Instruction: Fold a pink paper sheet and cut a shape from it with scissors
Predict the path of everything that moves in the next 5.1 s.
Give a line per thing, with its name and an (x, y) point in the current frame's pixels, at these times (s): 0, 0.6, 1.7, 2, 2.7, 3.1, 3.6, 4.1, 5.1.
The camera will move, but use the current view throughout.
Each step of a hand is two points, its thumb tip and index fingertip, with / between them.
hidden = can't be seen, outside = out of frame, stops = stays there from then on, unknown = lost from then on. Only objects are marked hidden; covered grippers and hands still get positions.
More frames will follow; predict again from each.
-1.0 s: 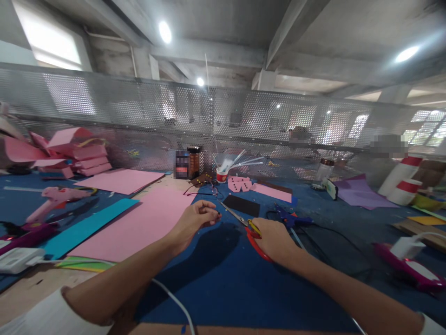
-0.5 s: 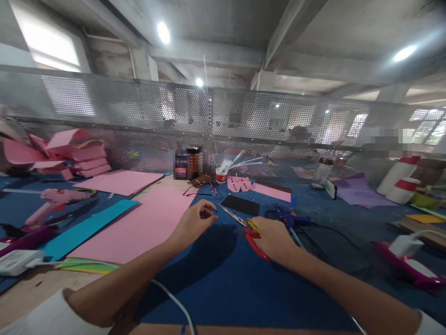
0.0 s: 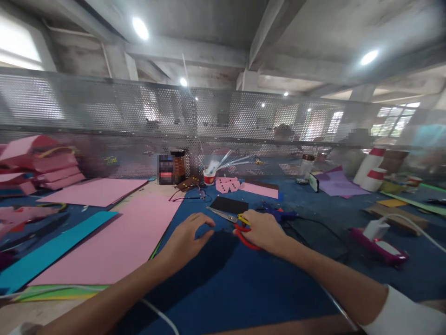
red and yellow scissors: (237, 222) (247, 206) (272, 190) (267, 191) (264, 188) (252, 195) (231, 222) (223, 225) (210, 226)
left hand: (210, 230)/(214, 227) (211, 228)/(214, 228) (212, 227)/(214, 228) (211, 227)/(214, 228) (210, 228)/(214, 231) (210, 224)/(212, 225) (216, 230)/(219, 230) (221, 231)/(220, 238) (214, 222)/(215, 229)
right hand: (235, 231)/(245, 223) (248, 214)/(251, 204) (272, 194)/(274, 191) (268, 195)/(268, 192) (268, 193)/(264, 187) (256, 201)/(252, 196) (237, 229)/(239, 222) (228, 237)/(229, 226) (240, 213)/(238, 199)

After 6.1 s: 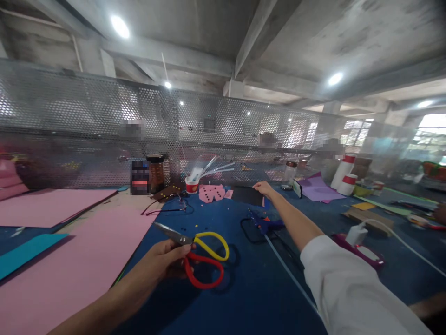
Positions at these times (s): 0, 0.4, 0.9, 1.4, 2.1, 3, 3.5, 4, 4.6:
red and yellow scissors: (192, 248) (192, 248) (192, 248) (193, 248) (195, 251) (239, 215) stops
blue glue gun: (266, 224) (266, 224) (262, 223) (270, 220) (281, 206) (284, 210) stops
left hand: (195, 243)/(195, 250) (195, 241)/(194, 250) (195, 245)/(195, 254) (196, 245)/(196, 251) (195, 248)/(197, 256) (188, 252)/(187, 261) (140, 238)/(144, 239) (152, 223)/(155, 224) (156, 218)/(159, 219)
right hand: (251, 187)/(253, 185) (252, 187)/(254, 184) (270, 218)/(266, 218) (283, 225)/(278, 219) (283, 207)/(280, 203) (241, 221)/(243, 217) (245, 221)/(245, 218) (243, 219)/(241, 216) (233, 225)/(228, 228)

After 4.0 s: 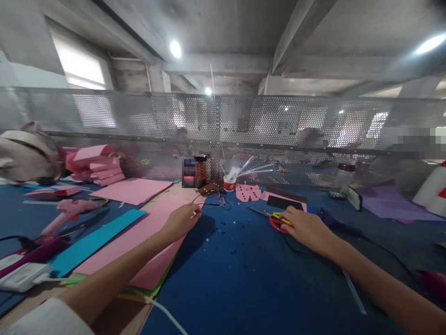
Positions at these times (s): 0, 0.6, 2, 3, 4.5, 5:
large pink paper sheet: (141, 234) (141, 234) (149, 230) (152, 232) hidden hidden
left hand: (200, 213)/(202, 215) (203, 209)/(205, 211) (171, 262)/(179, 242) (152, 260)/(160, 264) unknown
right hand: (284, 224)/(282, 221) (275, 229)/(269, 231) (270, 239)/(265, 238) (271, 247)/(268, 249) (277, 238)/(272, 239) (275, 240)/(268, 211)

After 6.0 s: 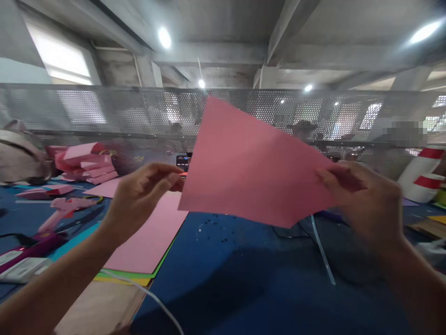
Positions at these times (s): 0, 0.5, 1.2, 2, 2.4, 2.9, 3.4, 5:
large pink paper sheet: (251, 172) (308, 215) (278, 202) (274, 202) (274, 201) (265, 203) (257, 204) (253, 205)
dark-framed eyeglasses: (220, 195) (220, 195) (220, 195) (216, 195) (216, 187) (218, 164) (217, 161) hidden
left hand: (180, 180)/(183, 175) (201, 207)/(202, 209) (215, 189)/(217, 192) (206, 195)/(208, 196) (209, 191)/(210, 192) (217, 169)/(214, 170) (219, 165)/(216, 168) unknown
right hand: (323, 174)/(323, 170) (343, 180)/(341, 175) (312, 192)/(312, 190) (307, 195)/(305, 193) (307, 196)/(305, 194) (306, 196)/(303, 195) (302, 196)/(300, 196) (299, 198)/(295, 198)

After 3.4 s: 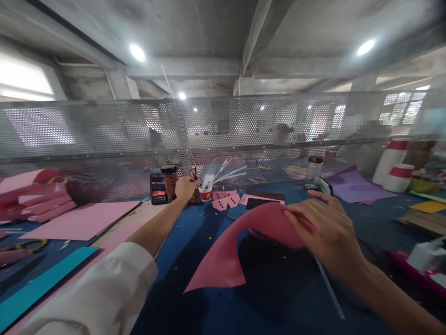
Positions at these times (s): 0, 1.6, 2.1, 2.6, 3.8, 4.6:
large pink paper sheet: (238, 231) (233, 234) (232, 234) (233, 234) (252, 228) (169, 293)
right hand: (290, 215)/(288, 214) (287, 219)/(282, 218) (287, 220)/(282, 221) (287, 220)/(282, 221) (278, 180)/(277, 180) (281, 291)/(258, 285)

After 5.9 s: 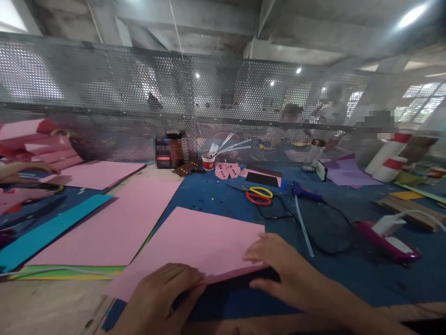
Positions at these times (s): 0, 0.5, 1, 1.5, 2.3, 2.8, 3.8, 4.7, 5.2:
large pink paper sheet: (195, 247) (190, 245) (190, 237) (191, 233) (193, 230) (191, 229) (190, 231) (193, 227) (187, 230)
left hand: (201, 284)/(208, 279) (223, 285)/(255, 274) (212, 264)/(239, 247) (204, 266)/(236, 244) (207, 256)/(229, 238) (209, 257)/(230, 237) (211, 258)/(228, 237) (216, 258)/(227, 235) (215, 259)/(225, 235)
right hand: (254, 286)/(245, 264) (252, 251)/(258, 252) (259, 243)/(259, 239) (258, 239)/(262, 238) (258, 231)/(264, 234) (259, 232)/(263, 234) (262, 232)/(265, 233) (269, 227)/(266, 229) (266, 226)/(266, 229)

